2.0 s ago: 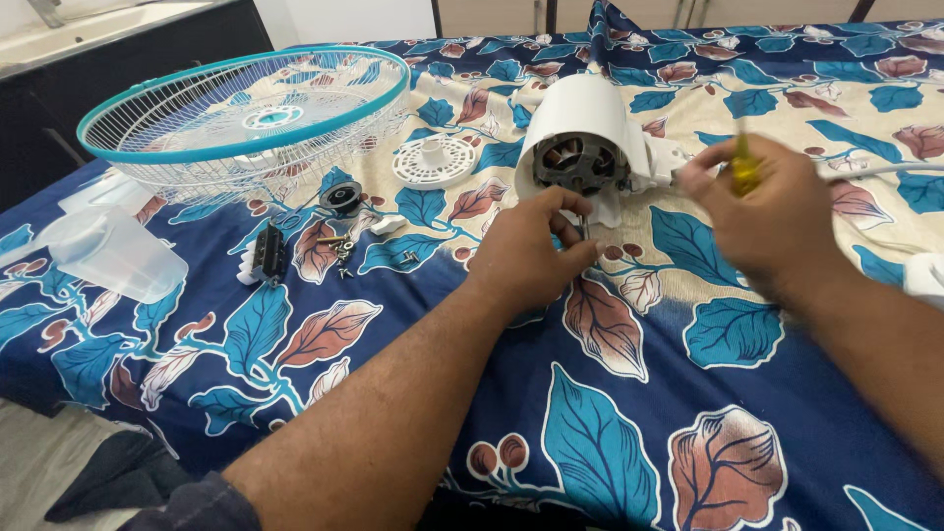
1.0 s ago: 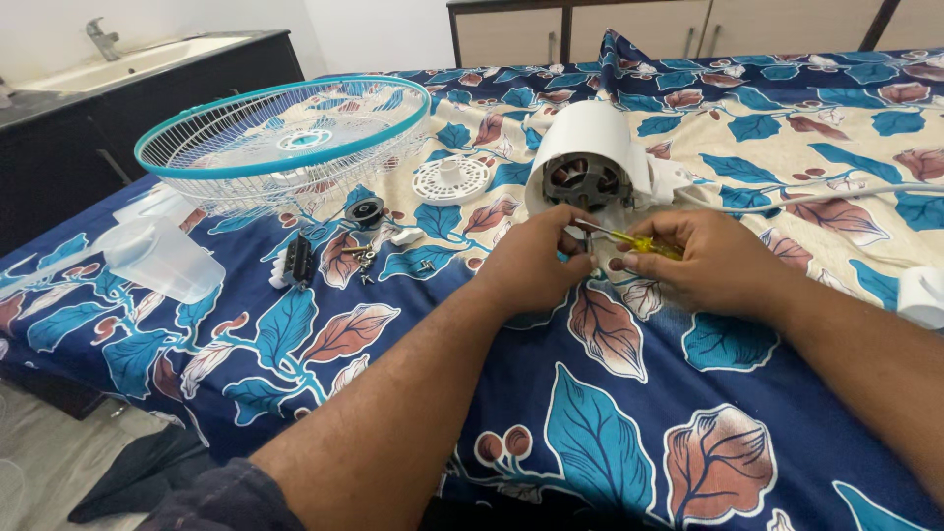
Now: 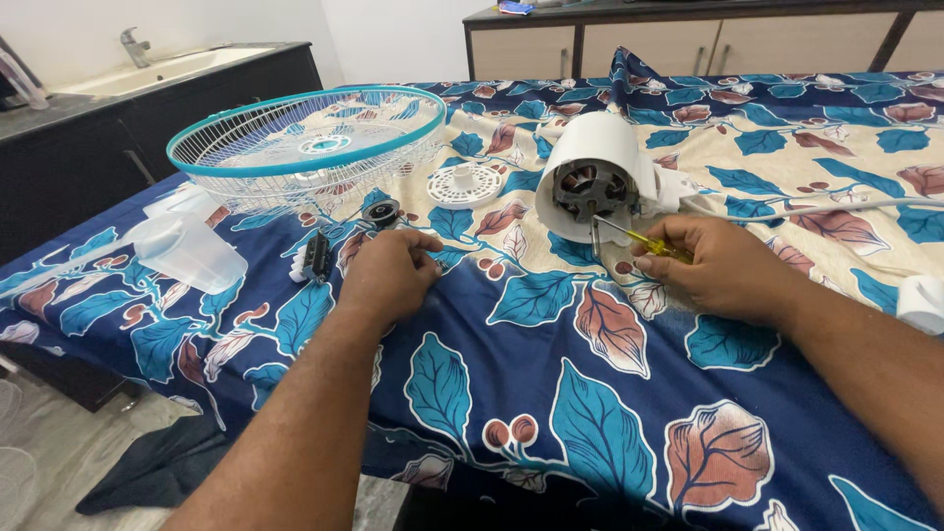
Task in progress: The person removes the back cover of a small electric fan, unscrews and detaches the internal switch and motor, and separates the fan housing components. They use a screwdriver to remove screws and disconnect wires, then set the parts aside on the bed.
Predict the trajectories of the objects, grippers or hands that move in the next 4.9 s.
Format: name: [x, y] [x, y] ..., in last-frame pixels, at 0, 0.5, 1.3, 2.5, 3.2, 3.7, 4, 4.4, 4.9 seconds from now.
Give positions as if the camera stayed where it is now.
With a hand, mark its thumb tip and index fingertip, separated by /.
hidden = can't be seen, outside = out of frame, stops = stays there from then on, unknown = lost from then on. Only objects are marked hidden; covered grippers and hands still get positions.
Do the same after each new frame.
yellow-handled screwdriver: [649, 243] [650, 245] [688, 212] [603, 224] [639, 299] stops
left hand: [434, 274]/[436, 250] [436, 261]/[436, 243] [560, 185]/[518, 153] [574, 205]/[552, 177] [573, 208]/[554, 176] [572, 208]/[550, 174] [570, 205]/[546, 171] [571, 204]/[545, 174] [581, 212]/[550, 176]
right hand: [639, 267]/[638, 259] [639, 267]/[642, 262] [661, 219]/[675, 256] [588, 248]/[608, 266] [596, 270]/[642, 274] [608, 223]/[599, 234] [610, 227]/[591, 236] [600, 222]/[596, 236] [606, 234]/[592, 240]

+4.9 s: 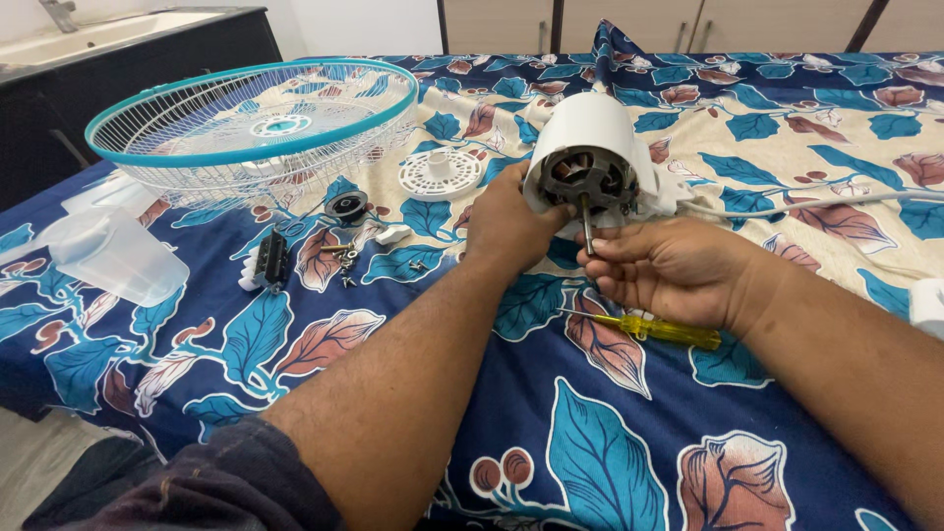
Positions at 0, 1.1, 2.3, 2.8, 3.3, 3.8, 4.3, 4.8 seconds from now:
left hand: [573, 212]/[538, 169] [580, 213]/[539, 168] [579, 212]/[544, 171] [577, 207]/[539, 170] [575, 204]/[536, 169] [557, 205]/[535, 230] [584, 216]/[582, 234] [584, 220]/[579, 238]

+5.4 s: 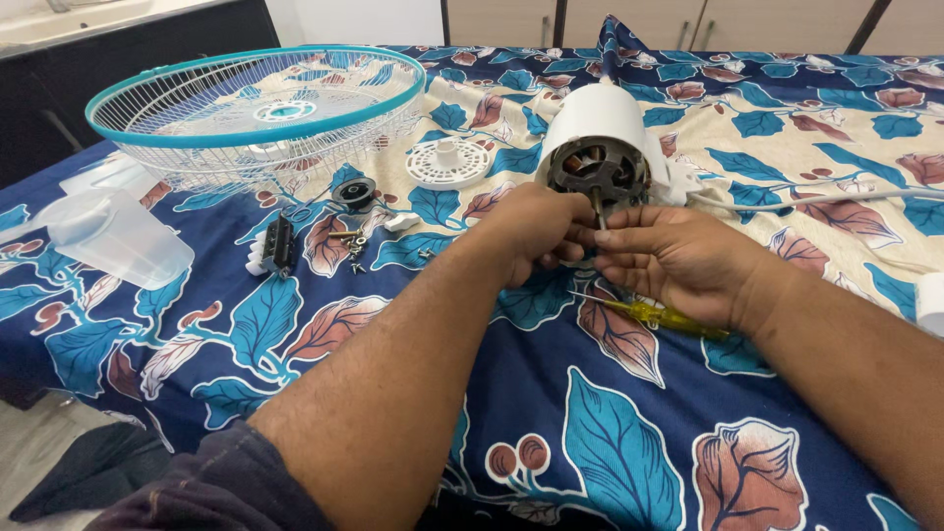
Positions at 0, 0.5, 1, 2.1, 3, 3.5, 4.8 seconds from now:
left hand: [588, 208]/[596, 226] [590, 215]/[588, 235] [591, 223]/[589, 240] [588, 208]/[595, 231] [589, 215]/[589, 234] [594, 214]/[591, 231] [567, 188]/[538, 176]
right hand: [609, 231]/[605, 228] [610, 232]/[617, 232] [615, 228]/[609, 234] [612, 226]/[608, 234] [612, 228]/[618, 230] [616, 227]/[615, 232] [653, 181]/[616, 193]

